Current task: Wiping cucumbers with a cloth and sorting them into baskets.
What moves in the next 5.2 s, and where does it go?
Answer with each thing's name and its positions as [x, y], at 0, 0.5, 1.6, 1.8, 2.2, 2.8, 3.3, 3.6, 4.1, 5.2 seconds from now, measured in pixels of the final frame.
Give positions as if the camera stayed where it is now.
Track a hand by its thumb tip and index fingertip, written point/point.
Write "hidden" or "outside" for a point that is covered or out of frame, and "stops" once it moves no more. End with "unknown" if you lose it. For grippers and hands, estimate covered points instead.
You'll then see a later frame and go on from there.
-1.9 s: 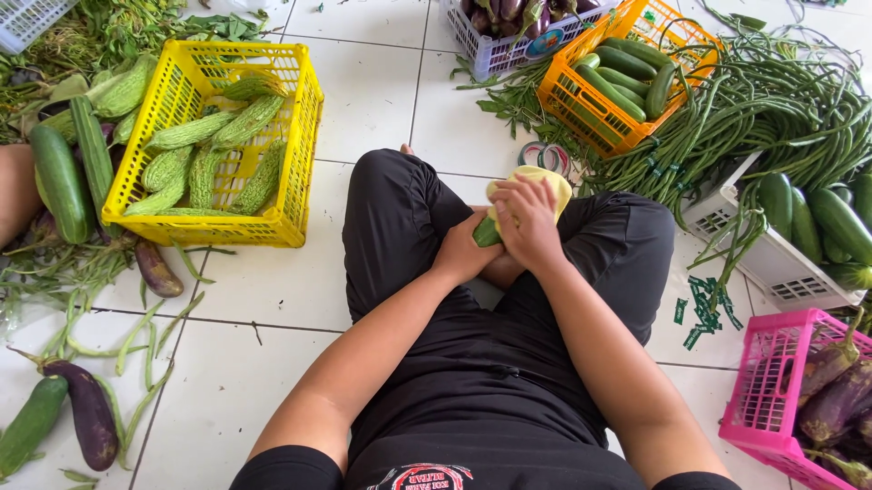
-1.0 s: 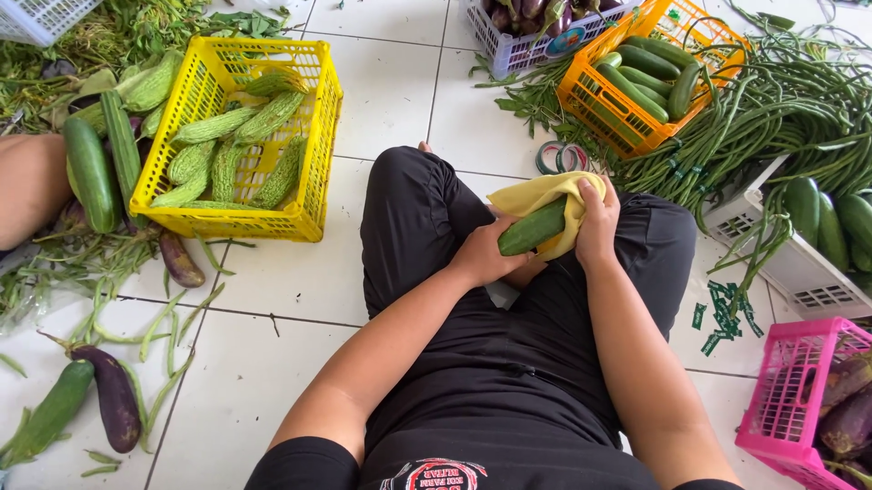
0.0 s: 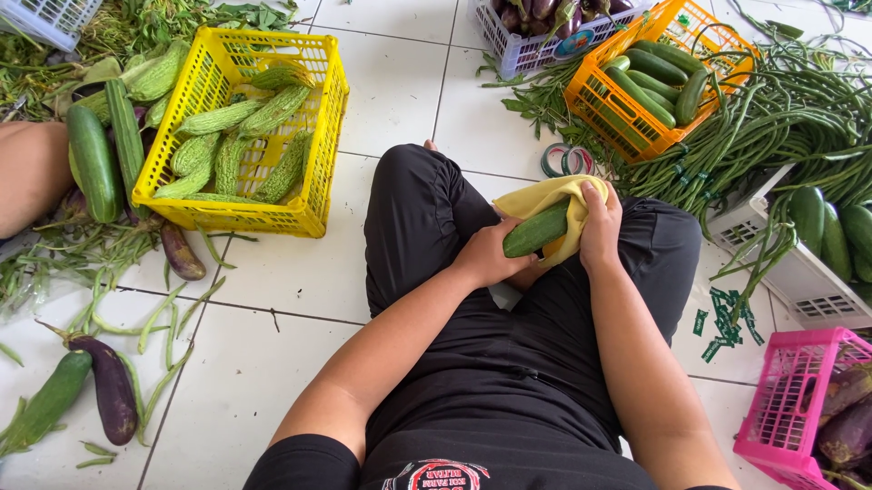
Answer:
green cucumber: [540, 227] [539, 228] [537, 226] [533, 241] [514, 219] [547, 230] [536, 228] [530, 227] [548, 206] [539, 219]
yellow cloth: [556, 203] [558, 204] [565, 195] [566, 210] [547, 180] [555, 203] [505, 189] [517, 191] [555, 187] [562, 187]
left hand: [534, 260]/[526, 228] [535, 259]/[527, 229] [536, 257]/[525, 242] [539, 261]/[524, 252] [530, 241]/[518, 228] [541, 262]/[534, 248] [522, 259]/[520, 233] [502, 258]/[519, 222] [513, 238]/[521, 210] [529, 244]/[516, 225]
right hand: [587, 181]/[583, 189] [586, 179]/[584, 190] [594, 168]/[587, 176] [623, 170]/[597, 176] [527, 199]/[556, 159] [600, 172]/[588, 189] [500, 235]/[489, 203] [502, 239]/[514, 193] [566, 193]/[580, 175] [646, 195]/[593, 154]

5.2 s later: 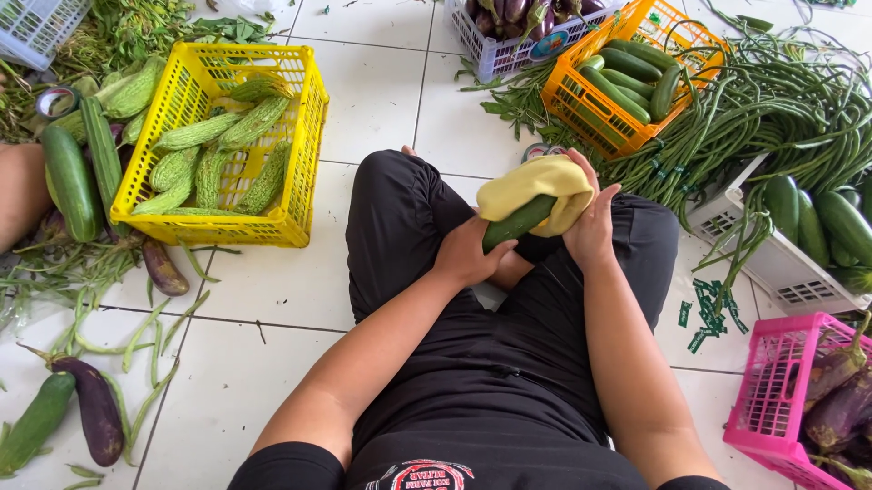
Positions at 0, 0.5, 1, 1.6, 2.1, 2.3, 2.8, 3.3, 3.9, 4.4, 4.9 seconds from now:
green cucumber: [520, 219] [524, 244] [514, 237] [542, 225] [531, 211] [527, 224] [524, 235] [546, 233] [542, 198] [632, 70] [620, 76]
yellow cloth: [540, 186] [527, 211] [532, 201] [573, 184] [538, 177] [548, 190] [541, 201] [576, 195] [516, 195] [544, 209] [552, 202]
left hand: [512, 244]/[499, 227] [528, 267]/[519, 245] [519, 260]/[506, 238] [525, 263]/[515, 250] [522, 252]/[512, 238] [521, 262]/[510, 241] [518, 262]/[508, 241] [523, 268]/[516, 260] [536, 256]/[520, 207] [544, 220]/[531, 194] [549, 207]/[541, 192]
right hand: [619, 190]/[568, 154] [569, 178]/[569, 200] [533, 194]/[562, 166] [621, 167]/[614, 174] [585, 180]/[573, 170] [568, 183]/[569, 172] [593, 178]/[565, 177] [642, 160]/[625, 193] [519, 206]/[530, 195] [615, 91]/[644, 66] [625, 91]/[638, 80]

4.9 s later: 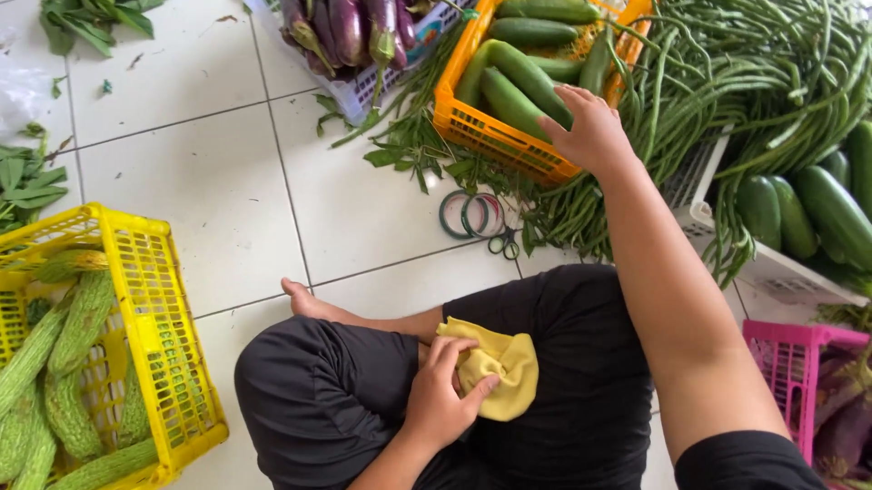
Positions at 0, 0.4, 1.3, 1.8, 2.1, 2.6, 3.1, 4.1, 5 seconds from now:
green cucumber: [759, 211] [759, 211] [777, 194] [500, 311] [371, 336] [397, 402] [414, 405] [425, 411] hidden
yellow cloth: [496, 367] [522, 374] [518, 395] [518, 395] [485, 427] [507, 444] [476, 398] outside outside
left hand: [494, 379]/[477, 346] [547, 374]/[537, 342] [631, 377]/[615, 310] [530, 362]/[502, 327] [415, 377]/[400, 377] [438, 453]/[420, 444] [449, 459]/[430, 447] [457, 479]/[435, 447] [466, 482]/[461, 459]
right hand: [543, 121]/[556, 92] [724, 208]/[724, 203] [756, 194]/[814, 167] [534, 322]/[518, 275] [474, 434]/[478, 382] [496, 388]/[480, 351] [475, 364]/[474, 350] outside outside

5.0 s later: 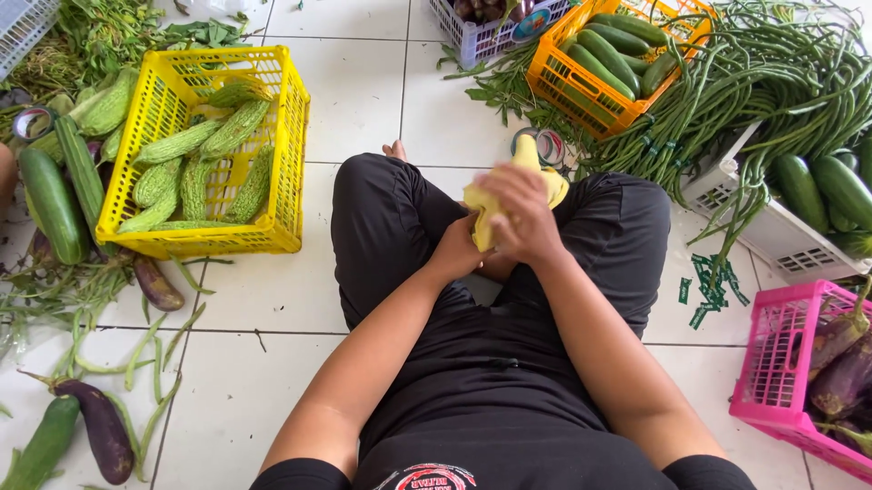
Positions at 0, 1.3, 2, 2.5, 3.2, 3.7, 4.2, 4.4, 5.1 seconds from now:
green cucumber: hidden [483, 242] [461, 178] [506, 234] [501, 235] [497, 236] [475, 236] stops
yellow cloth: [512, 193] [503, 203] [536, 181] [527, 202] [463, 197] [518, 207] [485, 207] [495, 205] [485, 198]
left hand: [494, 244]/[493, 234] [501, 256]/[490, 236] [482, 208]/[473, 204] [500, 259]/[500, 237] [460, 212]/[477, 194] [505, 255]/[499, 239] [501, 248]/[486, 235] [499, 251]/[491, 248] [493, 244]/[485, 226]
right hand: [491, 213]/[487, 185] [522, 179]/[530, 170] [563, 175]/[554, 179] [554, 177]/[543, 188] [444, 234]/[451, 187] [518, 177]/[521, 165] [489, 193]/[519, 163] [515, 183]/[528, 171] [498, 188]/[521, 157]

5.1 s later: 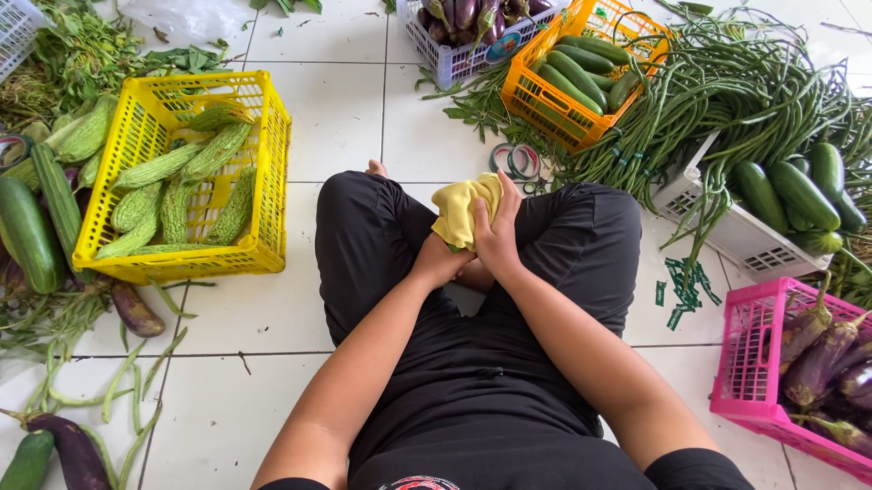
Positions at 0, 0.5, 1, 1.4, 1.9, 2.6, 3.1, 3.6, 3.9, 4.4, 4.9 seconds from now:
green cucumber: [459, 245] [472, 243] [458, 243] [473, 253] [469, 252] [463, 250] [481, 248] [500, 247] [466, 243] [463, 238] [482, 248]
yellow cloth: [466, 208] [479, 211] [467, 209] [494, 223] [456, 201] [487, 218] [468, 211] [532, 213] [482, 207] [482, 204] [492, 218]
left hand: [476, 253]/[467, 236] [482, 260]/[478, 250] [476, 251]/[472, 250] [485, 272]/[483, 260] [470, 248]/[464, 249] [475, 261]/[474, 242] [469, 252]/[464, 233] [497, 270]/[492, 245] [478, 254]/[472, 235] [478, 247]/[469, 232] [488, 265]/[485, 245]
right hand: [478, 199]/[499, 168] [523, 182]/[515, 187] [485, 201]/[487, 170] [531, 186]/[517, 199] [468, 210]/[465, 179] [527, 181]/[512, 188] [477, 206]/[499, 167] [580, 169]/[574, 170] [502, 193]/[512, 176] [499, 194]/[527, 156] [523, 186]/[524, 205]

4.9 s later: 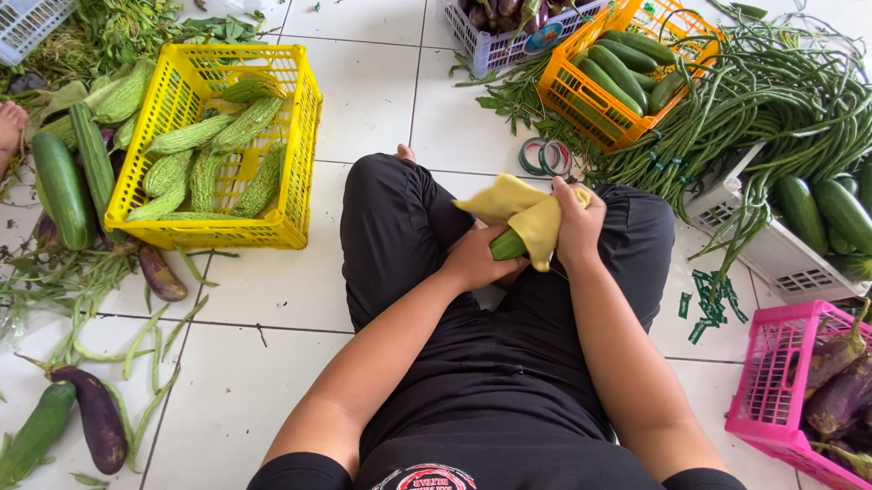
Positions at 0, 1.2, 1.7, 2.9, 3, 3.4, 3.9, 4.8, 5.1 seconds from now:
green cucumber: [512, 242] [490, 235] [499, 240] [488, 235] [487, 235] [505, 225] [519, 140] [641, 38] [668, 14]
yellow cloth: [525, 212] [512, 203] [527, 219] [503, 206] [500, 204] [527, 199] [491, 170] [505, 195] [510, 190]
left hand: [518, 260]/[515, 239] [501, 248]/[494, 219] [508, 253]/[505, 222] [504, 248]/[497, 227] [503, 246]/[495, 227] [518, 240]/[507, 215] [533, 204]/[515, 151] [532, 208]/[525, 186] [538, 208]/[531, 183]
right hand: [561, 182]/[560, 202] [511, 196]/[538, 159] [555, 179]/[540, 181] [533, 188]/[538, 158] [520, 194]/[534, 157] [551, 162]/[546, 152] [517, 176]/[517, 153] [610, 76]/[625, 69] [658, 78]/[661, 71]

